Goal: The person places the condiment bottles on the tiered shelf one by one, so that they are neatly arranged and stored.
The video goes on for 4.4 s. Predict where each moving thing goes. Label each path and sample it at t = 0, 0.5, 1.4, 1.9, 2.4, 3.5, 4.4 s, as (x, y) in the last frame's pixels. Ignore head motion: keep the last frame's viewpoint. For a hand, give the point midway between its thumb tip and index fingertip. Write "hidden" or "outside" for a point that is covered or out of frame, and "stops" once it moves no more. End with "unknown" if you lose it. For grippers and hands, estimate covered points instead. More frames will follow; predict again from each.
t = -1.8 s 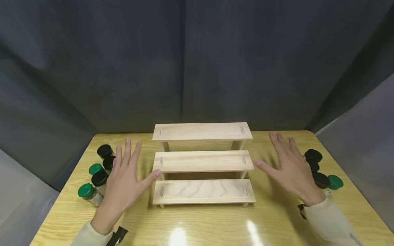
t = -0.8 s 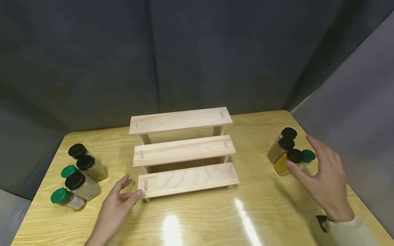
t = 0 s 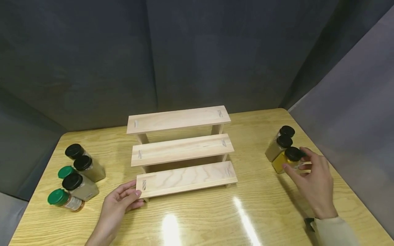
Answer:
yellow spice jar with black lid: (286, 160) (286, 160) (285, 160) (284, 161) (285, 161) (240, 131) (190, 106)
right hand: (295, 155) (297, 156) (294, 154) (293, 156) (295, 154) (256, 119) (206, 92)

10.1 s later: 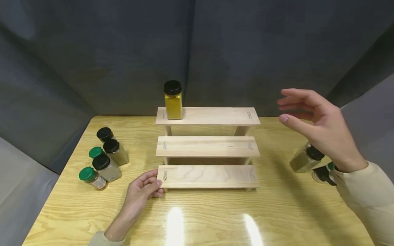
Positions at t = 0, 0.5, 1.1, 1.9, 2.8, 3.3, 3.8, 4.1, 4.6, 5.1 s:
white shaker bottle with green cap: (325, 171) (325, 171) (325, 171) (325, 171) (325, 171) (325, 171) (329, 171) (331, 171) (343, 167) (350, 162)
right hand: (285, 106) (304, 113) (328, 124) (346, 138) (342, 152) (336, 156) (331, 161) (333, 160) (347, 156) (351, 150)

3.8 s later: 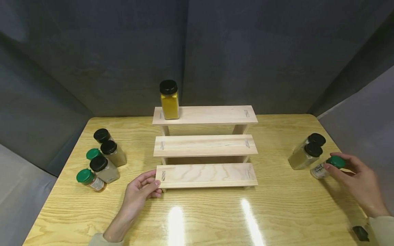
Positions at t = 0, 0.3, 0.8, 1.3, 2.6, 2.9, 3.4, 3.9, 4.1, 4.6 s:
white shaker bottle with green cap: (327, 168) (328, 168) (341, 164) (347, 158) (295, 135) (285, 129) (269, 120) (256, 112) (247, 109) (228, 102)
right hand: (329, 158) (331, 157) (345, 153) (349, 146) (300, 125) (289, 119) (275, 110) (261, 103) (251, 99) (231, 91)

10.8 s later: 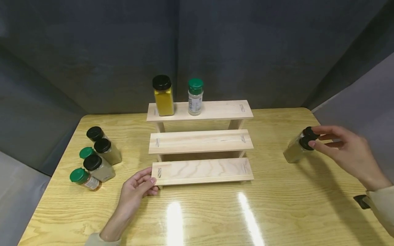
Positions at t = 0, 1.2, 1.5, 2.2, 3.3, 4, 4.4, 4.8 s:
square olive-brown spice jar with black lid: (299, 150) (299, 150) (298, 149) (299, 150) (306, 135) (291, 122) (277, 112) (263, 103)
right hand: (313, 136) (303, 142) (302, 142) (303, 144) (314, 124) (297, 106) (282, 98) (267, 90)

